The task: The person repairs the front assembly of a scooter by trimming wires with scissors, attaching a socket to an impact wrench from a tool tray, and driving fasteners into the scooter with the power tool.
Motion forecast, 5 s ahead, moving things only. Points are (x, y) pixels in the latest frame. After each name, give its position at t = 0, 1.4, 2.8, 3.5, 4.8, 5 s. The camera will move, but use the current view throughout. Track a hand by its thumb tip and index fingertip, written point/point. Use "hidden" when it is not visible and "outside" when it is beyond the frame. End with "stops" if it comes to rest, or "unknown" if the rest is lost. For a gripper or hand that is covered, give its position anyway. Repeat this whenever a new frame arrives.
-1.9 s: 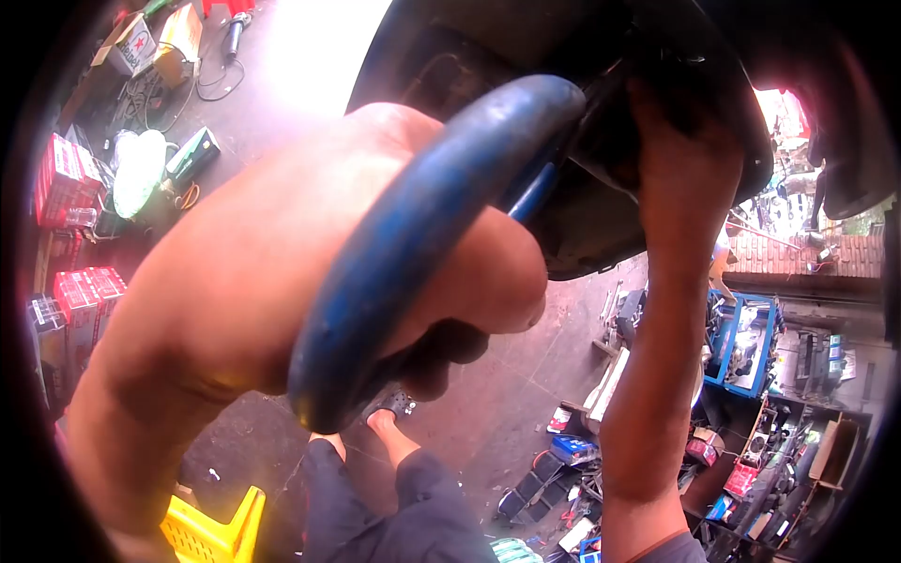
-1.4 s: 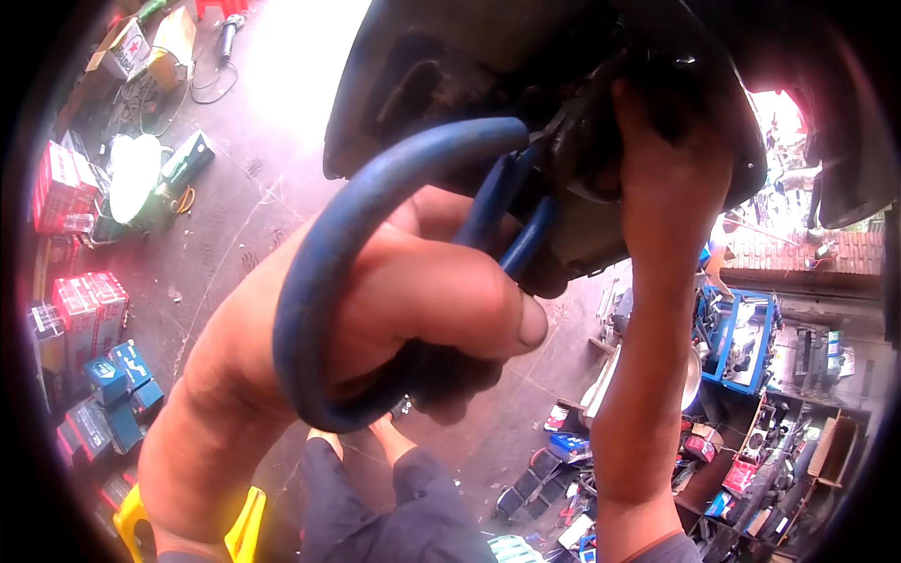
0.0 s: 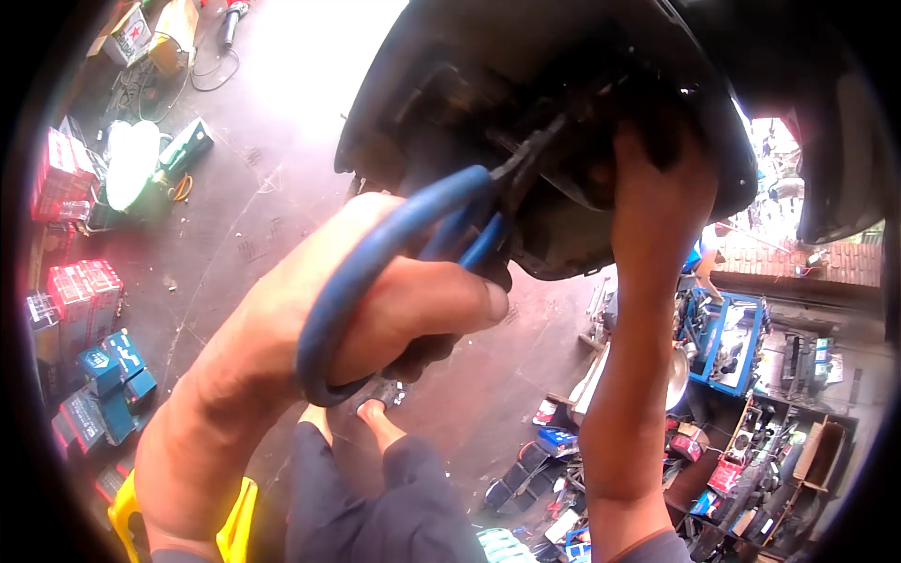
blue-handled scissors: (472, 204) (337, 377) (230, 350) (206, 360) (267, 351) (241, 350)
left hand: (490, 302)/(473, 290) (349, 440)/(355, 429) (235, 373)/(241, 368) (208, 385)/(206, 382) (278, 370)/(277, 369) (251, 369)/(249, 370)
right hand: (628, 120)/(642, 97) (509, 90)/(625, 112) (719, 212)/(717, 192) (681, 113)/(739, 118) (721, 77)/(724, 88) (730, 62)/(734, 63)

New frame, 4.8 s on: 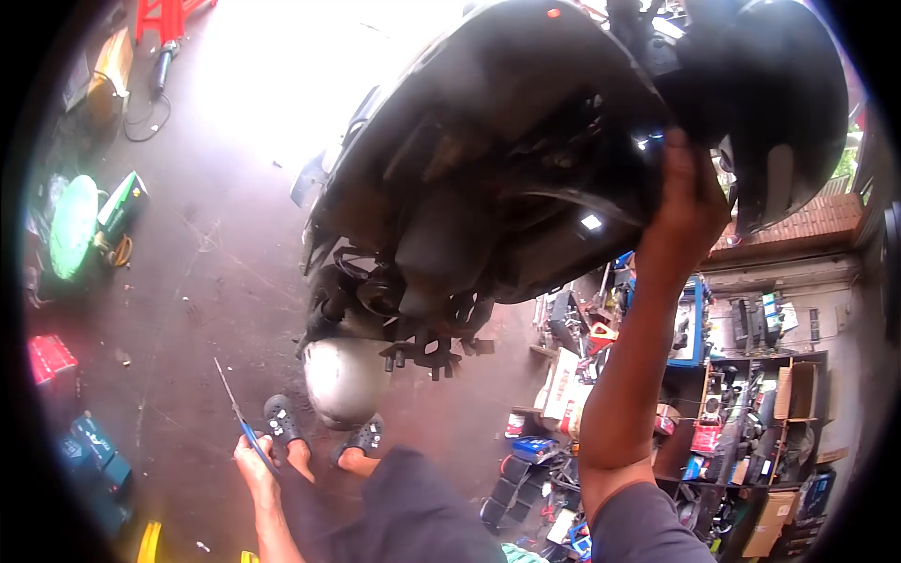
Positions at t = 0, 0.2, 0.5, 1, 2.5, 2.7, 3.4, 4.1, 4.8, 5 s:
blue-handled scissors: (244, 419) (217, 421) (224, 422) (245, 430) (199, 327) stops
left hand: (264, 438)/(263, 437) (238, 441)/(235, 444) (246, 442)/(240, 440) (258, 448)/(248, 441) (610, 274)/(582, 174) (621, 285)/(594, 200) unknown
right hand: (671, 129)/(668, 129) (683, 122)/(680, 113) (663, 129)/(681, 118) (658, 154)/(669, 142) (668, 146)/(673, 144) (663, 152)/(673, 143) (873, 233)/(852, 202) (826, 168)/(800, 164) (792, 200)/(772, 188) (643, 346)/(668, 304)

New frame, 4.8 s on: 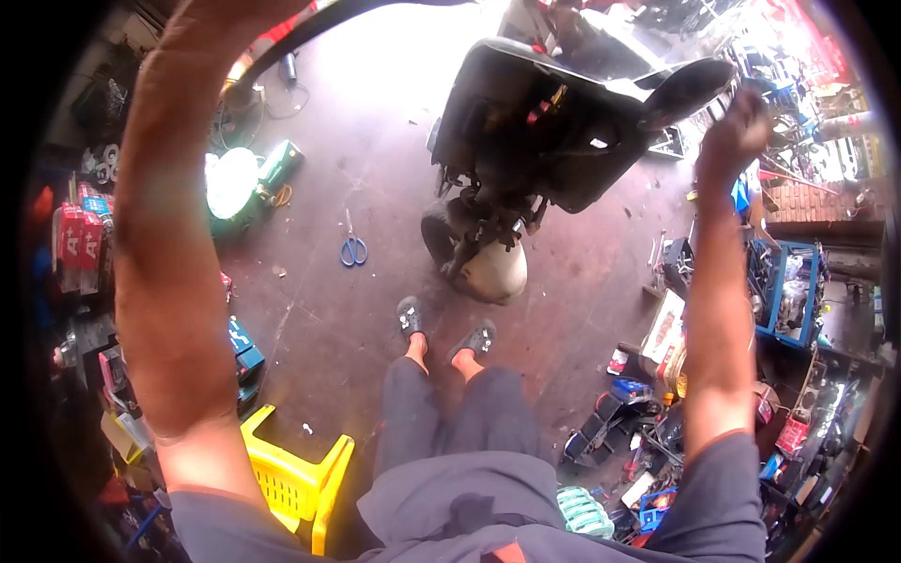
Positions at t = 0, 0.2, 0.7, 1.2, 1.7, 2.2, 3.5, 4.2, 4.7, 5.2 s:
scooter handlebar with windshield: (465, 4) outside (610, 6) (639, 10) outside (525, 18) (525, 18) (525, 18) (525, 18) hidden
left hand: outside outside outside outside outside (321, 191)/(323, 187) (638, 209)/(625, 205) (693, 203)/(678, 203) (701, 84)/(694, 85) (695, 127)/(691, 125)
right hand: (747, 90)/(745, 88) (499, 161)/(495, 141) (540, 174)/(555, 141) (570, 99)/(552, 104) (568, 86)/(560, 99) (511, 379)/(515, 378) (684, 374)/(678, 376) (758, 244)/(755, 249) (746, 153)/(743, 157) (695, 142)/(697, 138)

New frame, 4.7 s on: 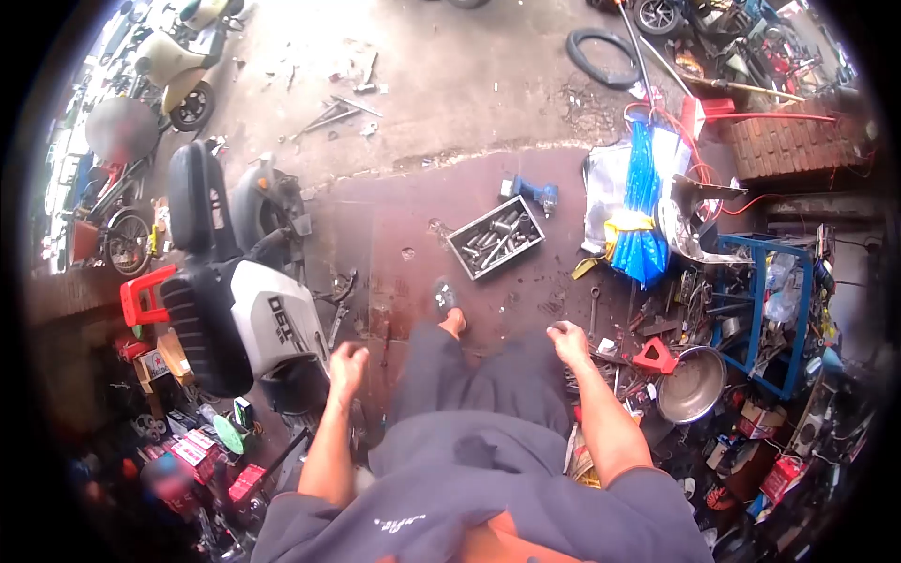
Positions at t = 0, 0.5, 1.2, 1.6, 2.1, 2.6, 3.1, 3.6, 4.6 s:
blue cordless impact wrench: (532, 193) (532, 193) (542, 195) (538, 277) (518, 309) (528, 324) (484, 319) (471, 310) (460, 306)
left hand: (365, 356)/(364, 352) (482, 275)/(478, 268) (485, 272)/(478, 265) (501, 266)/(503, 241) (498, 319)/(496, 308) (536, 327)/(543, 320) (487, 315)/(490, 306) (477, 305)/(479, 297) (464, 301)/(465, 294)
right hand: (551, 329)/(555, 326) (543, 213)/(548, 201) (538, 200)/(544, 201) (523, 271)/(534, 269) (512, 280)/(518, 286) (489, 305)/(495, 310) (523, 261)/(528, 255) (493, 248)/(495, 241) (480, 252)/(480, 244)

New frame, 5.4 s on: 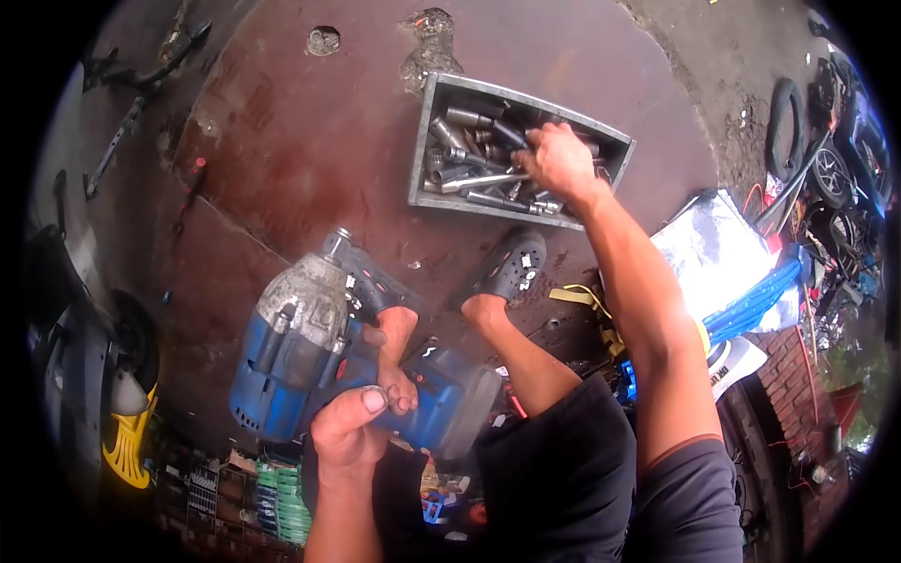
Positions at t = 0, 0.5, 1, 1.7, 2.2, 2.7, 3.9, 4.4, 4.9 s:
blue cordless impact wrench: (338, 366) (345, 363) (336, 367) (331, 370) (333, 372) (340, 372) (314, 349) (236, 228) (342, 159)
long silver socket: hidden hidden hidden (487, 198) (487, 198) (487, 198) (487, 198) (487, 198) (473, 182)
long dark socket: hidden hidden hidden (505, 123) (498, 127) (478, 165) (468, 137) stops
left hand: (374, 401)/(379, 333) (383, 400)/(390, 331) (374, 404)/(384, 335) (371, 406)/(381, 340) (376, 410)/(388, 340) (380, 408)/(391, 339) (361, 396)/(375, 321) (299, 309)/(274, 184) (418, 262)/(389, 139)
right hand: (524, 156)/(535, 143) (519, 202)/(537, 193) (450, 171)/(458, 145) (539, 136)/(538, 145) (485, 157)/(496, 142) (474, 187)/(478, 167) (540, 198)/(547, 184) (523, 202)/(521, 188) (509, 190)/(510, 180)

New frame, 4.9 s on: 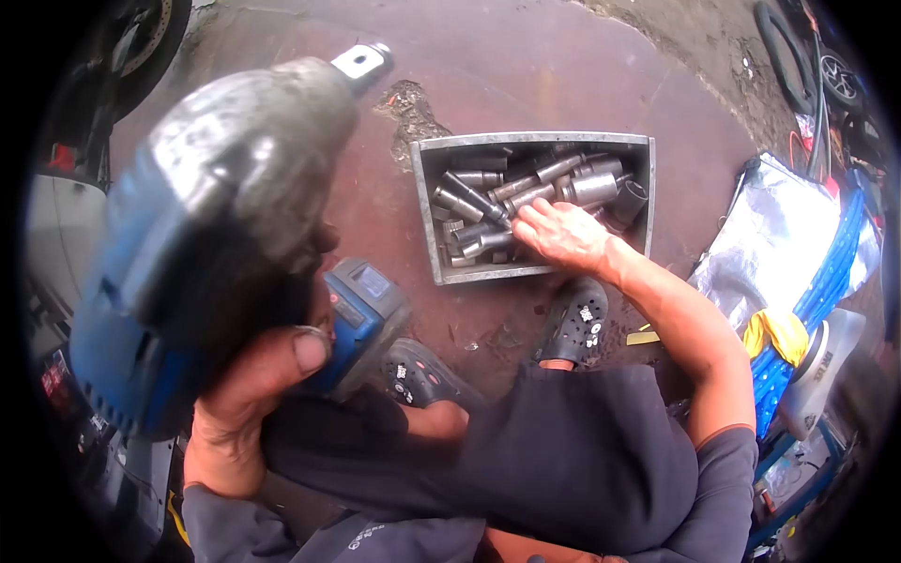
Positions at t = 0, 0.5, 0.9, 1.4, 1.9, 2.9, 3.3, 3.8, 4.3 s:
blue cordless impact wrench: (232, 253) (229, 253) outside hidden hidden hidden hidden hidden hidden
long silver socket: (489, 243) (566, 193) hidden hidden hidden hidden hidden hidden hidden
left hand: (319, 346)/(306, 221) (324, 368)/(319, 237) outside unknown
right hand: (535, 241)/(532, 230) (550, 206)/(548, 188) unknown

